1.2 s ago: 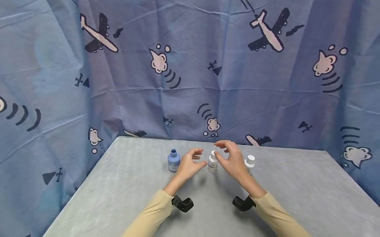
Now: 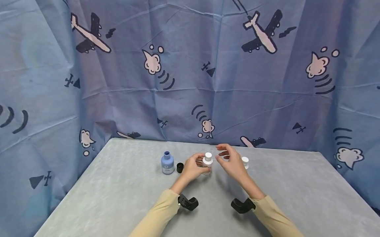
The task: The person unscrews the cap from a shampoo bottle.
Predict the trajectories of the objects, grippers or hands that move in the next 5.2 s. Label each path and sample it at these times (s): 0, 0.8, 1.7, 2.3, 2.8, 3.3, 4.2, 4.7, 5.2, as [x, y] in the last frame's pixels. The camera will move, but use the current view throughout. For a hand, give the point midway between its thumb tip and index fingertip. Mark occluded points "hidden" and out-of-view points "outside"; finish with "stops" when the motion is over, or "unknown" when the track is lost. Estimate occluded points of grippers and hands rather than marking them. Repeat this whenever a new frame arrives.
right hand: [222, 151] [221, 149] [218, 147] [216, 150] [214, 152] [215, 153] [216, 154] [215, 160] [214, 160]

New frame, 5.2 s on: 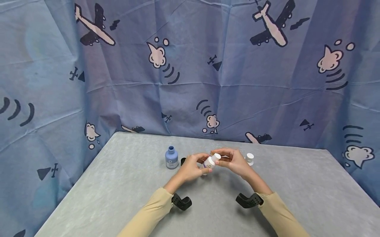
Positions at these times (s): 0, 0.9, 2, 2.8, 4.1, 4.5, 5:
right hand: [219, 156] [223, 150] [224, 153] [222, 153] [224, 154] [224, 154] [225, 150]

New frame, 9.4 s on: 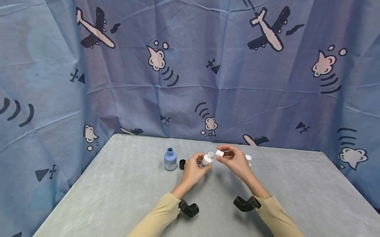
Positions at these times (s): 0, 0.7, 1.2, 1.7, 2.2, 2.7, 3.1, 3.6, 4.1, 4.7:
white screw cap: [220, 153] [219, 156] [217, 159] [218, 162] [217, 167] stops
left hand: [215, 161] [214, 160] [213, 160] [212, 159] [208, 160] [205, 162] [211, 170] [228, 167] [240, 164] [250, 165]
right hand: [223, 152] [223, 155] [222, 159] [223, 163] [220, 167] [223, 165] [227, 164] [241, 161] [259, 153] [260, 153]

